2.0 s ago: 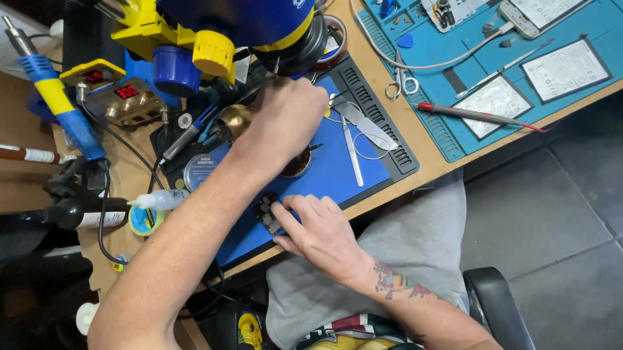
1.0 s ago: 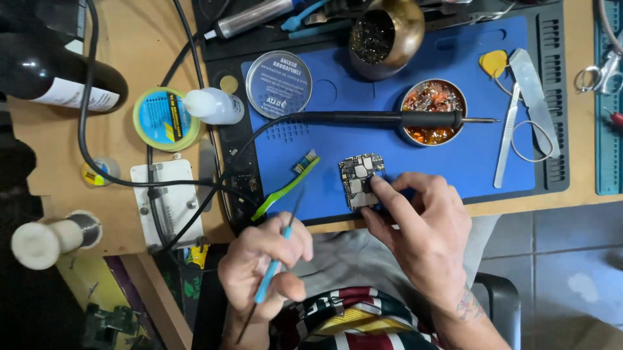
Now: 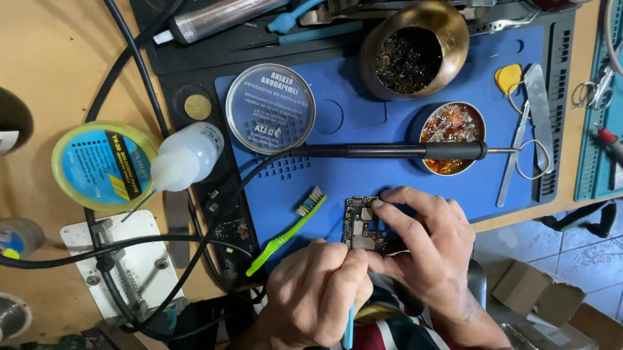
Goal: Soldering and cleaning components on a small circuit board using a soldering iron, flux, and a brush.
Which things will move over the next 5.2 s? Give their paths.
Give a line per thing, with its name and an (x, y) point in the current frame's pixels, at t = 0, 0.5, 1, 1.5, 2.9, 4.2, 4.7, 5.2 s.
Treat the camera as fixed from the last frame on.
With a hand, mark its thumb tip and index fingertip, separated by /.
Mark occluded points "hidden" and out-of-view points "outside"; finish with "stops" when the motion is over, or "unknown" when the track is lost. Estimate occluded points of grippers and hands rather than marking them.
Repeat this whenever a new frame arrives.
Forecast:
blue-handled pick tool: (349, 317) (349, 315) (351, 313) (352, 313) (350, 313) (347, 313) (302, 305) (297, 322)
left hand: (347, 254)/(357, 258) (351, 254)/(359, 250) (352, 252)/(358, 253) (357, 254)/(360, 251) (354, 253)/(359, 250) (347, 246)/(355, 249) (336, 266)/(333, 252) (331, 277)/(324, 265)
right hand: (361, 256)/(378, 202) (360, 256)/(378, 203) (360, 256)/(376, 204) (360, 254)/(375, 205) (358, 254)/(372, 205) (357, 256)/(372, 205) (363, 254)/(369, 204) (399, 241)/(371, 215)

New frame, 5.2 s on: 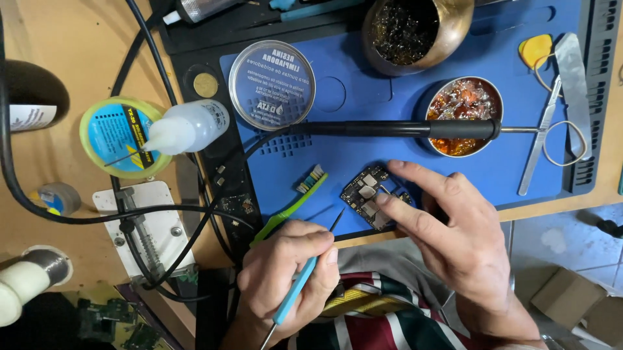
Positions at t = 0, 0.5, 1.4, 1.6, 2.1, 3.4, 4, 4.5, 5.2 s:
small black circuit board: (377, 198) (371, 194) (368, 195) (367, 195) (367, 195) (382, 204) (396, 213) (402, 209) (383, 204)
blue-handled pick tool: (296, 289) (306, 293) (310, 291) (309, 291) (309, 290) (276, 211) (269, 200) (264, 191) (264, 191)
black soldering iron: (409, 128) (409, 128) (409, 128) (409, 128) (409, 128) (409, 128) (407, 120) (316, 247) (313, 285)
left hand: (331, 249)/(326, 239) (337, 247)/(329, 246) (337, 246)/(334, 243) (336, 245)/(333, 244) (336, 245)/(335, 245) (303, 234)/(253, 251) (354, 131)/(379, 114) (274, 338)/(260, 284) (300, 334)/(309, 300)
right hand: (408, 221)/(381, 194) (373, 217)/(364, 193) (368, 219)/(375, 193) (369, 219)/(375, 192) (368, 219)/(375, 193) (390, 225)/(384, 203) (406, 228)/(407, 218) (405, 226)/(412, 218) (377, 221)/(390, 189)

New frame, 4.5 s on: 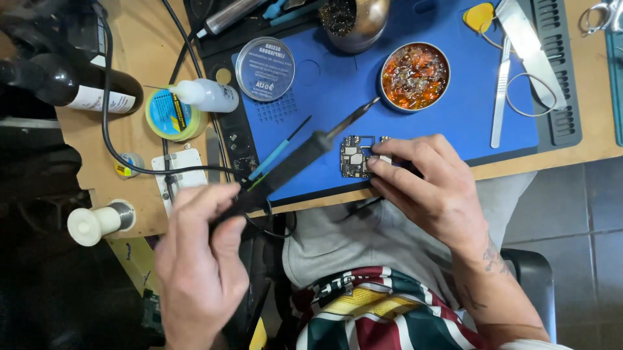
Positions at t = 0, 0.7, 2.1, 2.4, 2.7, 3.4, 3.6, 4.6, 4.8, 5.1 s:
black soldering iron: (282, 173) (310, 246) (310, 247) (309, 247) (305, 245) (303, 243) (303, 244) (295, 251) (295, 252) (302, 246)
left hand: (241, 223)/(237, 191) (291, 277)/(300, 249) (284, 273)/(297, 248) (284, 273)/(296, 245) (278, 272)/(293, 243) (277, 271)/(291, 240) (278, 270)/(291, 240) (268, 293)/(279, 251) (250, 287)/(280, 254) (258, 283)/(289, 249)
right hand: (372, 175)/(372, 163) (354, 178)/(361, 149) (350, 178)/(360, 148) (350, 179)/(359, 147) (350, 179)/(360, 148) (351, 180)/(359, 149) (351, 180)/(359, 149) (359, 180)/(368, 151) (366, 178)/(372, 155) (370, 175)/(382, 154)

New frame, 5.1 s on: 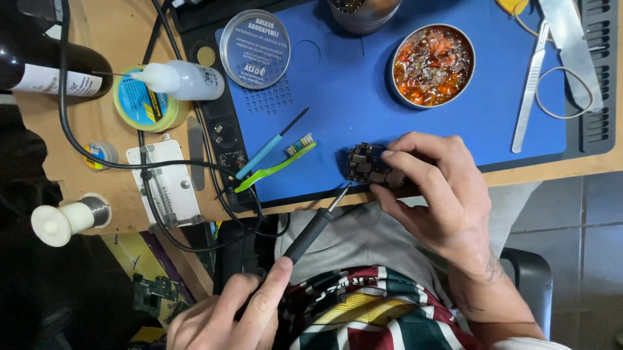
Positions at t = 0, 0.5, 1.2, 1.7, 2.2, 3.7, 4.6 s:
small black circuit board: (375, 166) (377, 166) (375, 165) (374, 165) (375, 164) (409, 272) (421, 159)
black soldering iron: (297, 248) (300, 244) (299, 244) (302, 242) (302, 241) (241, 252) (385, 107)
left hand: (249, 290)/(283, 256) (253, 289)/(286, 252) (258, 301)/(289, 247) (258, 302)/(290, 245) (260, 300)/(291, 245) (237, 285)/(224, 249) (377, 134)/(364, 106)
right hand: (376, 176)/(391, 154) (376, 177)/(398, 153) (374, 176)/(397, 149) (373, 174)/(396, 150) (374, 174)/(396, 150) (407, 292)/(452, 245) (415, 179)/(437, 157)

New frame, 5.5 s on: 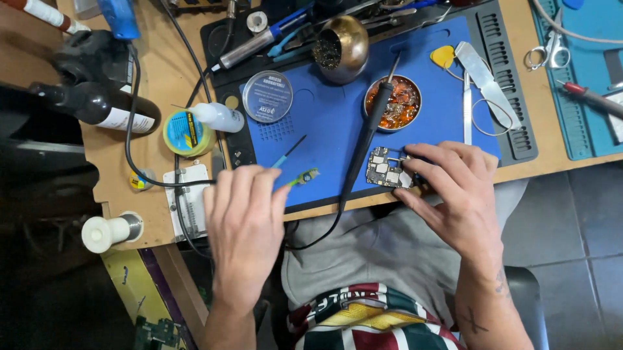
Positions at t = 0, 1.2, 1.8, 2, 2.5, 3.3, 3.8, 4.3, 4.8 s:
small black circuit board: (391, 169) (431, 170) (429, 168) (429, 167) (428, 169) (426, 169) (434, 167) (436, 166) (445, 162)
black soldering iron: (368, 133) (368, 133) (368, 133) (368, 133) (368, 133) (367, 143) (321, 195) (370, 209) (371, 231)
green toothbrush: (290, 185) (400, 198) (390, 208) (415, 216) (295, 200) (303, 187) stops
left hand: (297, 185)/(283, 172) (390, 215)/(395, 211) (386, 217)/(394, 213) (406, 224)/(408, 219) (306, 202)/(299, 199) (371, 163)/(351, 162) (341, 233)/(346, 231) (366, 249)/(373, 246) (372, 251)/(376, 237)
right hand: (394, 186)/(405, 164) (425, 186)/(435, 165) (429, 184)/(436, 162) (428, 186)/(434, 163) (431, 191)/(437, 165) (428, 188)/(438, 167) (436, 182)/(449, 167) (440, 182)/(450, 165) (446, 179)/(459, 164)

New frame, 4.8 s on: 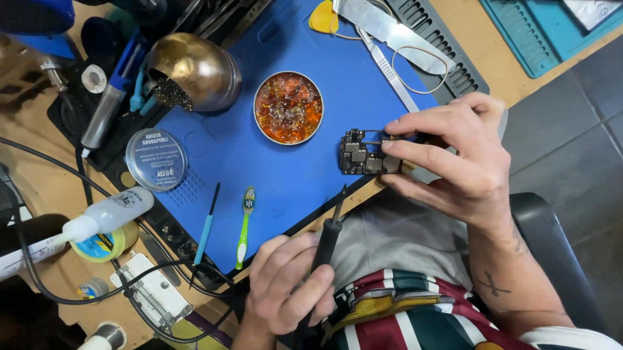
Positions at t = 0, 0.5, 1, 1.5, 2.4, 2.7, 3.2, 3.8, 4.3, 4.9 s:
black soldering iron: (319, 267) (330, 256) (330, 249) (331, 246) stops
left hand: (328, 292)/(327, 272) (332, 262)/(334, 258) (331, 258)/(334, 253) (338, 265)/(334, 253) (336, 266)/(334, 253) (338, 269)/(333, 256) (339, 270)/(332, 254) (332, 262)/(334, 251) (334, 258)/(337, 248) (334, 255)/(338, 248)

